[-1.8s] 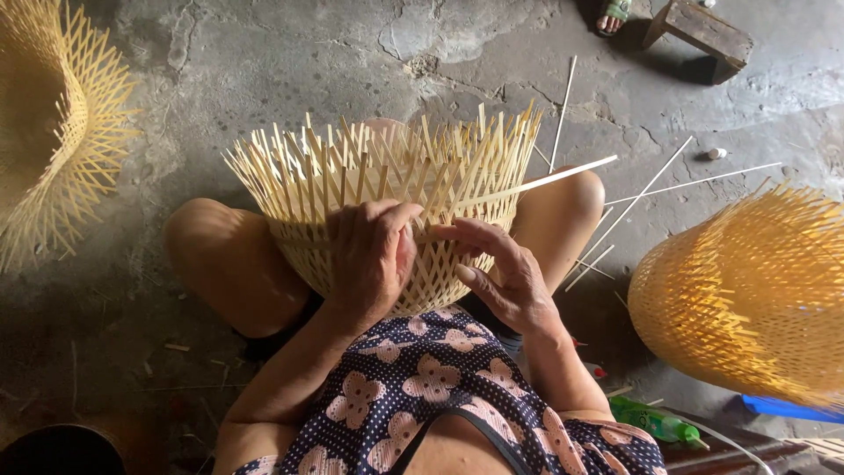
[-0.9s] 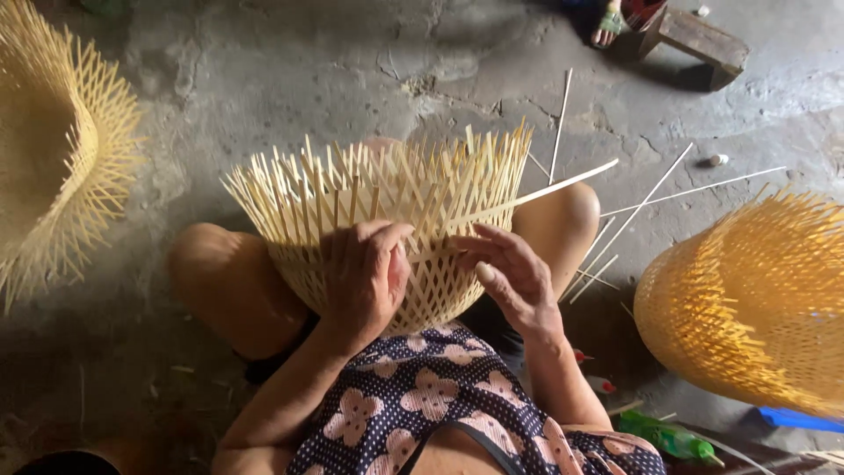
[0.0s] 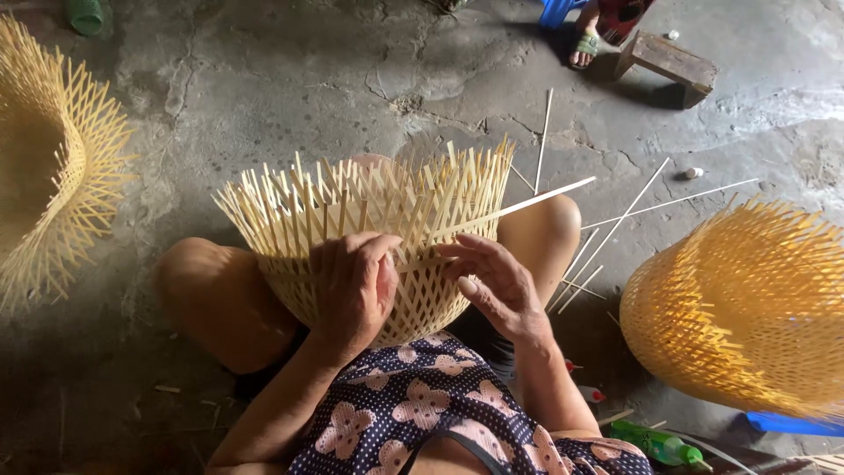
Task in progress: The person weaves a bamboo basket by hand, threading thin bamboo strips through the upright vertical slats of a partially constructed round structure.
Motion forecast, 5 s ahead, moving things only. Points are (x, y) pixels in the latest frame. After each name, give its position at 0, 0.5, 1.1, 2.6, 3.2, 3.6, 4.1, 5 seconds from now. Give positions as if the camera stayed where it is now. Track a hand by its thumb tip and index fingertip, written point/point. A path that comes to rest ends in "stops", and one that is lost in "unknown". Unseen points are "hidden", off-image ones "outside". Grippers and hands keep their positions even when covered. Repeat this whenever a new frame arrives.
pale half-woven bamboo basket: (376, 247) (376, 245) (374, 246) (362, 226) (362, 261) (362, 261) (357, 262) (364, 254)
long thin bamboo weaving strip: (504, 211) (497, 216) (534, 204) (501, 197) (506, 225) (501, 226) (492, 222) (491, 223)
left hand: (389, 255)/(390, 236) (425, 276)/(392, 237) (424, 271)/(392, 230) (410, 260)/(390, 243) (407, 251)/(387, 221) (404, 249)/(388, 244) (398, 251)/(382, 239) (389, 260)/(376, 248)
right hand: (468, 282)/(461, 238) (460, 228)/(471, 223) (457, 230)/(468, 219) (427, 222)/(419, 198) (410, 248)/(406, 229) (405, 241)/(401, 217) (409, 244)/(413, 233) (392, 220)/(399, 206)

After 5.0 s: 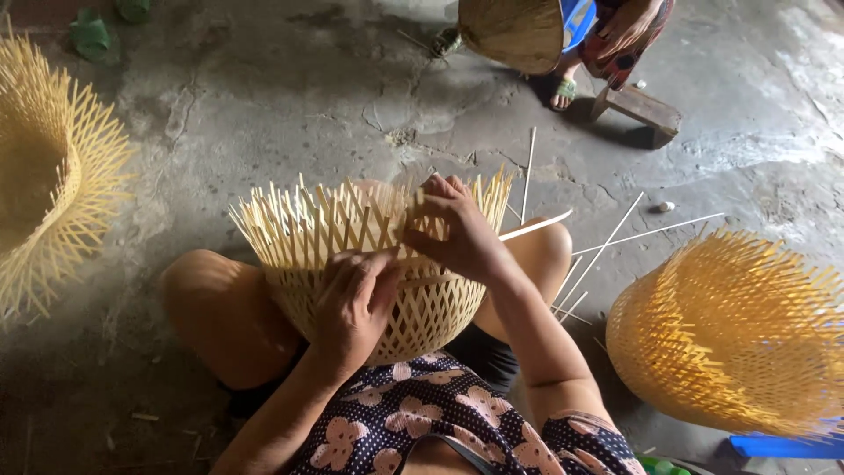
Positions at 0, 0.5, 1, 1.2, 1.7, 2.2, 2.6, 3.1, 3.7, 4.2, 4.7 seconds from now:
left hand: (398, 274)/(387, 261) (399, 278)/(393, 261) (397, 279)/(394, 263) (390, 270)/(376, 248) (401, 271)/(400, 245) (395, 272)/(398, 254) stops
right hand: (402, 237)/(409, 224) (388, 240)/(393, 224) (378, 254)/(381, 206) (476, 218)/(490, 201) (464, 250)/(476, 244) (460, 252)/(472, 253) (427, 266)/(427, 247) (429, 262)/(428, 248) (433, 257)/(432, 250) (432, 261)/(435, 250) (489, 238)/(495, 238)

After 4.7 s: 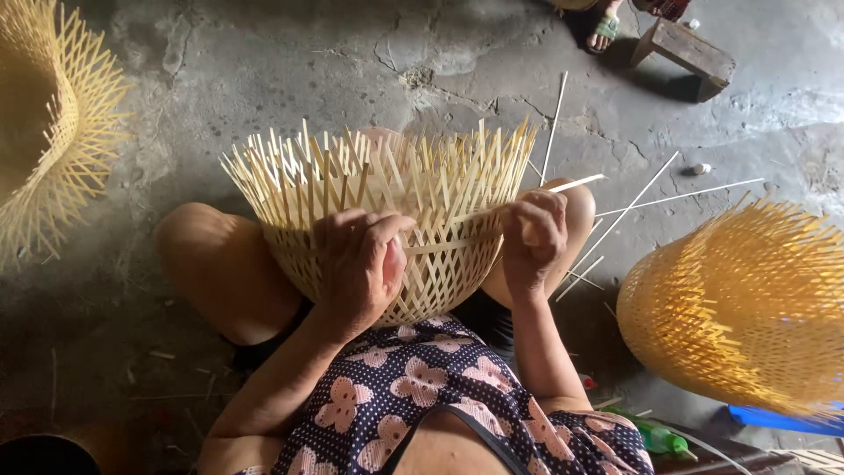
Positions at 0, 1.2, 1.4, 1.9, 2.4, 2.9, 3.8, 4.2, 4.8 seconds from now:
long thin bamboo weaving strip: (512, 203) (546, 196) (557, 184) (531, 203) (570, 214) (593, 236) (585, 242) (577, 238) (576, 232)
left hand: (401, 235)/(404, 218) (447, 255)/(438, 219) (447, 256)/(439, 218) (448, 250)/(434, 214) (456, 253)/(450, 224) (453, 242)/(443, 235) (454, 244)/(447, 234) (455, 244)/(447, 232) (448, 240)/(441, 237)
right hand: (505, 206)/(512, 206) (462, 227)/(466, 219) (461, 225)/(469, 217) (508, 230)/(516, 231) (485, 214)/(489, 196) (484, 222)/(493, 199) (454, 223)/(467, 218) (454, 216)/(467, 206) (482, 242)/(492, 229)

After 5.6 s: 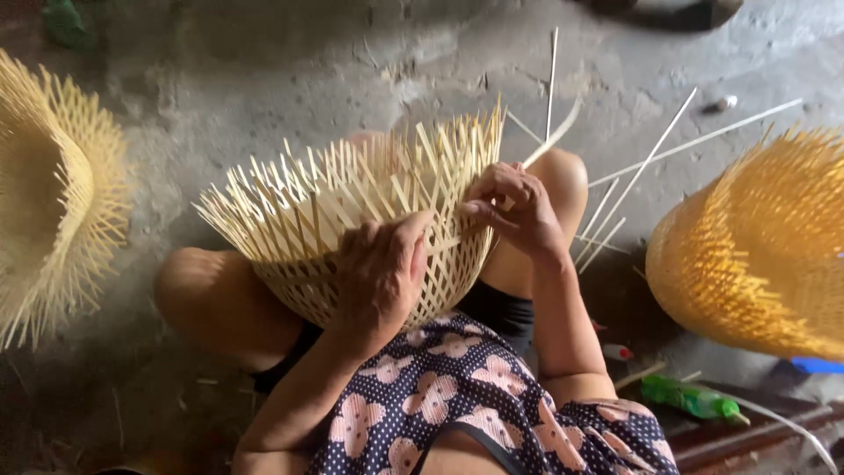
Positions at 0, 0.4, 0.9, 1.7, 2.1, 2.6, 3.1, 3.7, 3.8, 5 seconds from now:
pale half-woven bamboo basket: (367, 227) (366, 223) (367, 229) (372, 229) (372, 228) (367, 232) (374, 237) (373, 244) (375, 244) (369, 235)
long thin bamboo weaving strip: (521, 168) (517, 172) (510, 181) (520, 179) (530, 175) (509, 177) (522, 187) (527, 179) (526, 179) (490, 180)
left hand: (428, 239)/(422, 215) (422, 232)/(420, 210) (422, 233)/(424, 211) (425, 235)/(432, 231) (438, 250)/(431, 226) (441, 254)/(431, 224) (442, 259)/(424, 224) (446, 255)/(428, 230) (444, 257)/(430, 229) (442, 260)/(433, 249)
right hand: (462, 207)/(475, 200) (459, 233)/(465, 230) (455, 233)/(459, 228) (470, 265)/(469, 237) (463, 199)/(474, 190) (454, 218)/(471, 215) (463, 219)/(471, 208) (460, 211)/(465, 205) (474, 207)/(476, 201) (442, 218)/(447, 201)

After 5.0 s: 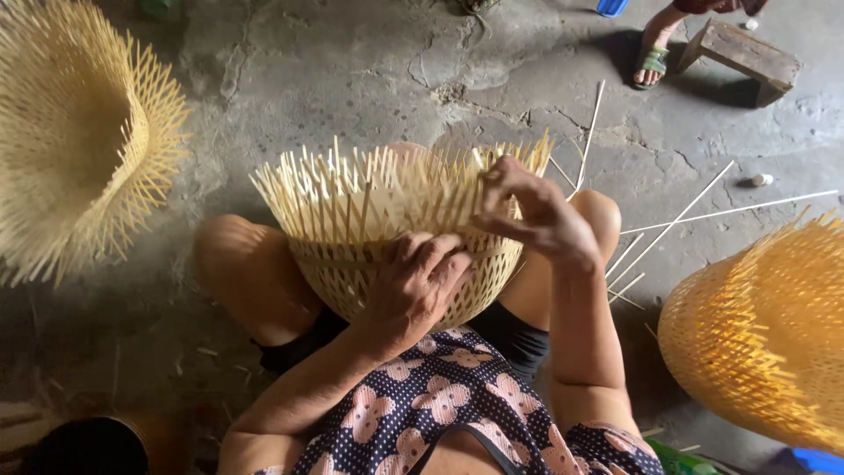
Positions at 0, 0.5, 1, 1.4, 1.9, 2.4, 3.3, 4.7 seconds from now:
pale half-woven bamboo basket: (401, 235) (403, 240) (393, 237) (399, 238) (392, 242) (402, 242) (405, 249) (420, 238)
long thin bamboo weaving strip: (527, 205) (524, 214) (509, 215) (504, 219) (515, 221) (530, 214) (542, 223) (572, 200)
left hand: (464, 272)/(458, 260) (397, 261)/(372, 240) (427, 270)/(399, 230) (412, 245)/(399, 253) (421, 247)/(409, 250) (367, 247)/(338, 233) (338, 253)/(273, 216) (312, 236)/(268, 217)
right hand: (476, 231)/(483, 216) (529, 216)/(536, 211) (501, 224)/(507, 224) (504, 222)/(508, 225) (501, 221)/(506, 224) (534, 229)/(547, 202) (546, 240)/(535, 203) (553, 211)/(519, 214)

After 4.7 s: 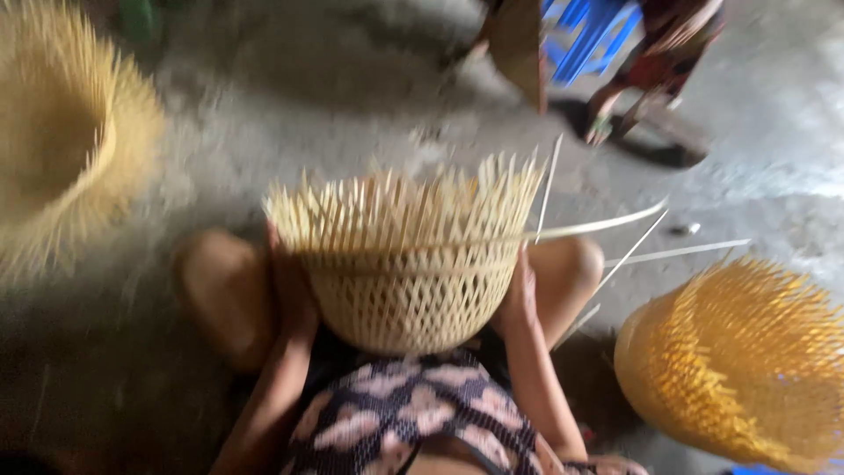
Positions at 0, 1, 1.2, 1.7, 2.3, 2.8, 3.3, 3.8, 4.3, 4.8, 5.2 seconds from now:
long thin bamboo weaving strip: (547, 234) (582, 234) (569, 208) (560, 237) (577, 218) (567, 232) (535, 240) (526, 240) (578, 263) (629, 273) (577, 279)
left hand: (300, 251)/(258, 227) (419, 268)/(412, 258) (416, 267)/(406, 261) (422, 276)/(406, 265) (427, 270)/(406, 267) (408, 265)/(406, 262) (447, 304)/(416, 258) (448, 301)/(420, 263) (442, 303)/(421, 259) (443, 303)/(419, 258) (442, 306)/(421, 268)
right hand: (525, 243)/(492, 244) (445, 249)/(457, 223) (433, 253)/(447, 242) (424, 249)/(446, 248) (445, 279)/(452, 278) (456, 254)/(472, 245) (458, 259)/(461, 253) (457, 263)/(464, 256) (481, 255)/(487, 235) (456, 244)/(468, 233) (458, 249)/(468, 249)

